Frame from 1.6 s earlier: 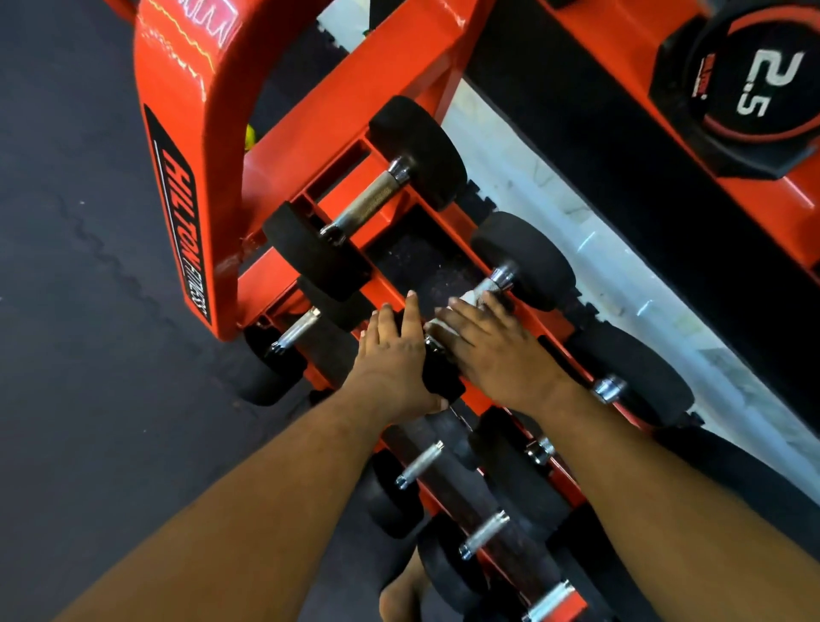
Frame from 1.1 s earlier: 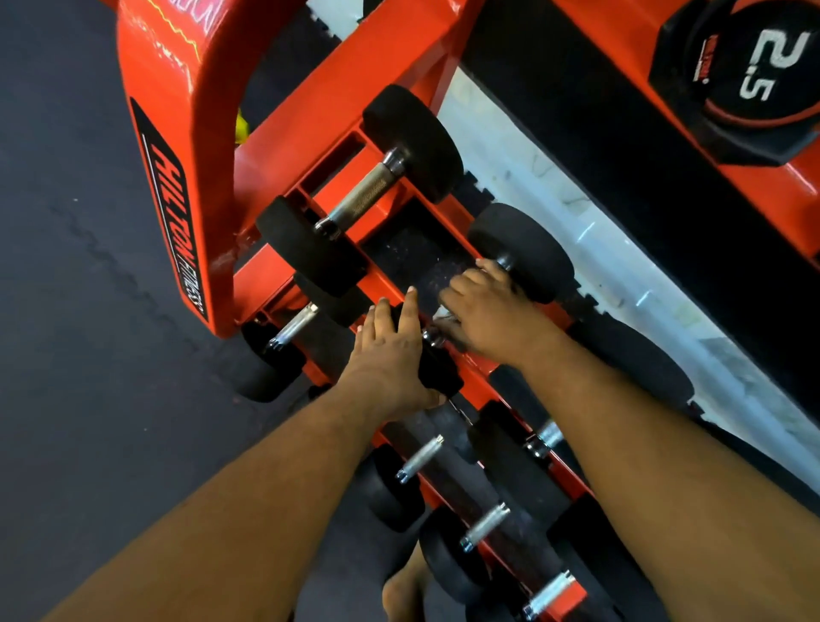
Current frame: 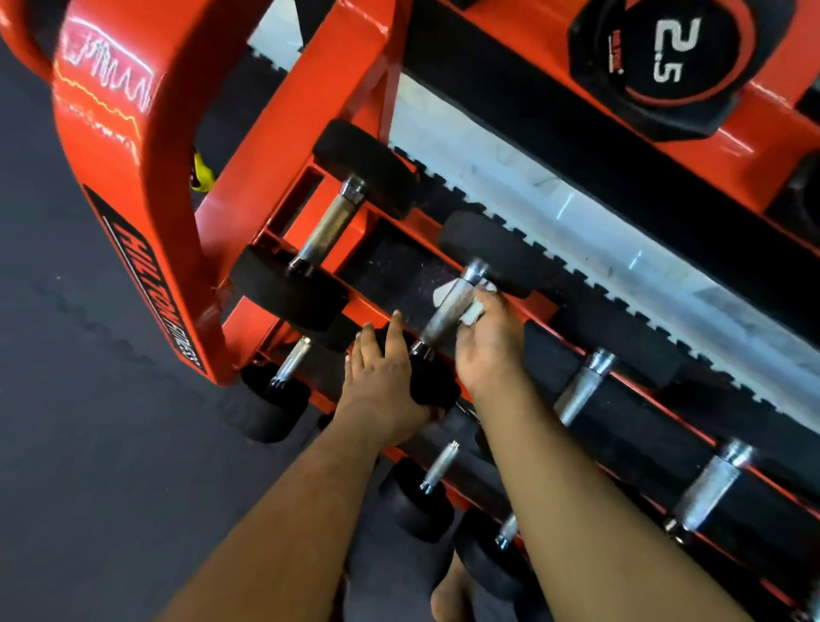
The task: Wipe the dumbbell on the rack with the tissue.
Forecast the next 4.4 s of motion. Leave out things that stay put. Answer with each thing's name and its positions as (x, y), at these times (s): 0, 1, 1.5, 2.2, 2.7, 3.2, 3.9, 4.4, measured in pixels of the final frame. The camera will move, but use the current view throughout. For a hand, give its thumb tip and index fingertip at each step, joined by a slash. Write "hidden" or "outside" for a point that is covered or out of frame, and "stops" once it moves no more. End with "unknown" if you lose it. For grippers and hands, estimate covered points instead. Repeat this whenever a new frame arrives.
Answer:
white tissue: (459, 301) (478, 286) (471, 301) (456, 306) (439, 312) (468, 303) (457, 347) (447, 294)
right hand: (465, 294)/(450, 292) (459, 281)/(459, 279) (442, 297)/(446, 294) (450, 276)/(451, 284) (428, 287)/(433, 296) (455, 271)/(456, 276) (458, 338)/(447, 339) (476, 321)/(448, 280)

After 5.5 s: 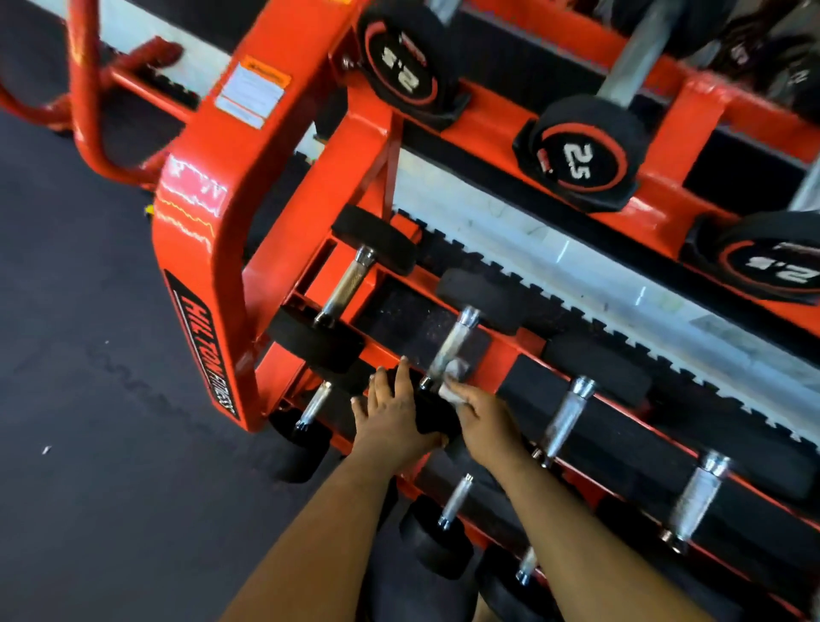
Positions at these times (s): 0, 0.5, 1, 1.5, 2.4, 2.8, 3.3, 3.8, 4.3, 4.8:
white tissue: (452, 381) (481, 573) hidden hidden hidden hidden hidden hidden hidden hidden
left hand: (448, 435)/(398, 354) (446, 564)/(452, 582) unknown
right hand: (460, 404)/(443, 377) (489, 592)/(489, 567) unknown

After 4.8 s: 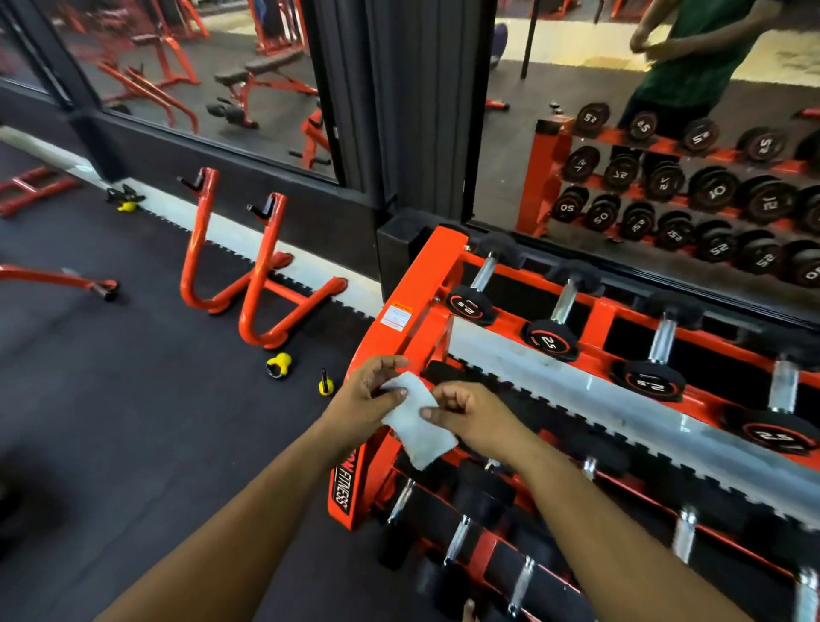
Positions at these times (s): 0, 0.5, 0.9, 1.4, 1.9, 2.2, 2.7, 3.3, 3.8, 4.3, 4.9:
white tissue: (418, 418) (446, 398) (420, 399) (422, 411) (425, 406) (425, 409) (426, 412) (424, 412) (422, 413) (435, 397) (437, 399)
left hand: (400, 394)/(406, 366) (436, 409)/(436, 413) (409, 409)/(405, 392) (416, 421)/(407, 408) (434, 439)/(395, 408) stops
right hand: (422, 412)/(430, 416) (452, 387)/(462, 377) (425, 401)/(422, 395) (427, 410)/(418, 405) (439, 421)/(421, 409) (439, 425)/(421, 415) (437, 430)/(423, 416) (427, 430)/(431, 410) (436, 426)/(418, 423) (435, 390)/(429, 389) (434, 387)/(431, 388)

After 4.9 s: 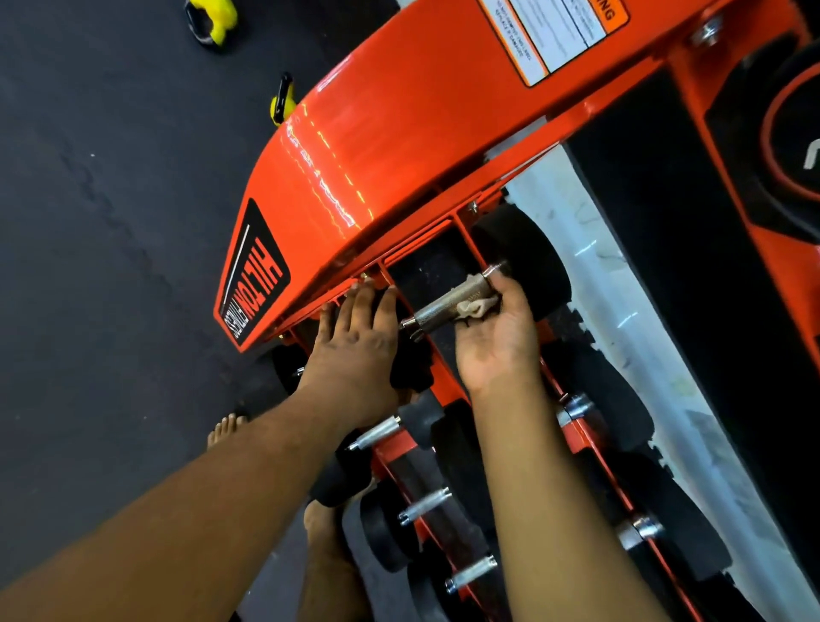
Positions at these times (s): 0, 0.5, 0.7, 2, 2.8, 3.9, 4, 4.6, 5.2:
white tissue: (475, 301) (459, 296) (458, 303) (443, 303) (445, 278) (309, 416) (307, 404) (295, 368) (320, 349)
left hand: (421, 389)/(385, 277) (422, 391)/(385, 277) (421, 390)/(385, 278) (421, 388)/(386, 276) (421, 389)/(385, 271) (283, 473)/(252, 417) (289, 455)/(258, 400) (297, 420)/(266, 363) (296, 423)/(268, 363)
right hand: (485, 271)/(478, 272) (464, 267)/(462, 273) (463, 281)/(458, 279) (456, 305)/(443, 290) (461, 329)/(450, 280) (317, 438)/(310, 413) (317, 425)/(308, 401) (305, 389)/(294, 365) (331, 373)/(320, 343)

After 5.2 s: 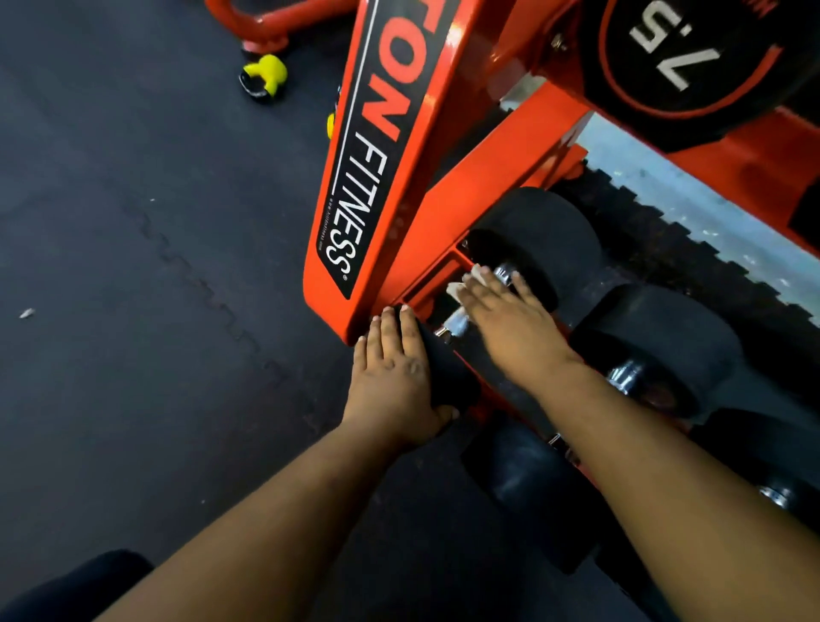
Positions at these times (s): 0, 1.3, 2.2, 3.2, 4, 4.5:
white tissue: (464, 285) (451, 313) (463, 299) (493, 316) (465, 337) (488, 300)
right hand: (490, 316)/(458, 282) (486, 359)/(437, 313) (454, 333)/(426, 311) (514, 329)/(501, 298) (463, 349)/(452, 342) (484, 270)/(485, 278)

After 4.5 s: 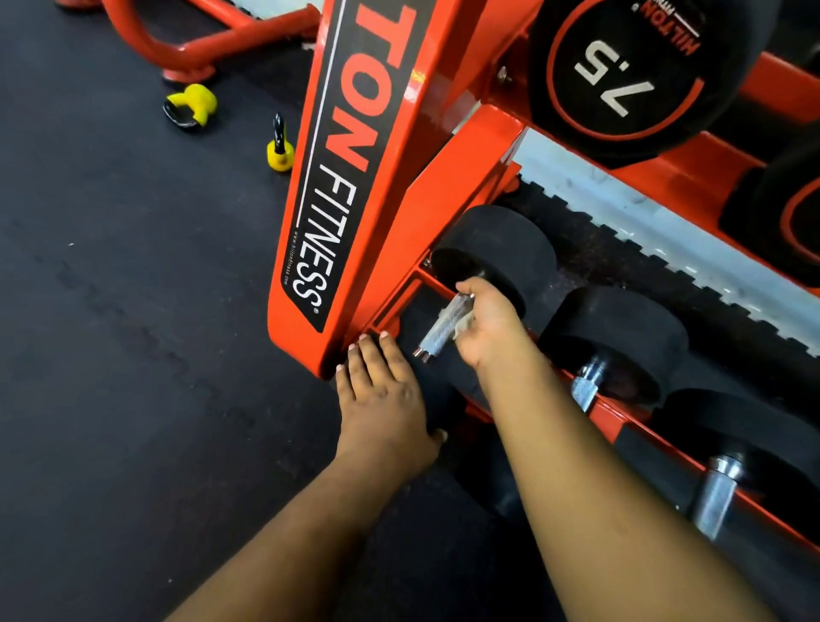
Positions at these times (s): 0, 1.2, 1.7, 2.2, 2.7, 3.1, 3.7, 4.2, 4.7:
white tissue: (460, 317) (447, 327) (440, 342) (448, 282) (457, 295) (449, 357) (563, 411) (586, 385) (569, 428)
left hand: (445, 423)/(376, 331) (444, 424)/(375, 331) (444, 424)/(375, 331) (445, 425)/(375, 331) (446, 426)/(377, 331) (448, 428)/(377, 331) (610, 524)/(507, 414) (608, 528)/(509, 413) (599, 527)/(509, 421)
right hand: (453, 287)/(455, 295) (456, 294)/(446, 303) (434, 307)/(433, 317) (476, 306)/(453, 278) (453, 324)/(425, 297) (489, 375)/(443, 353) (582, 450)/(537, 422) (614, 427)/(560, 384) (591, 465)/(542, 437)

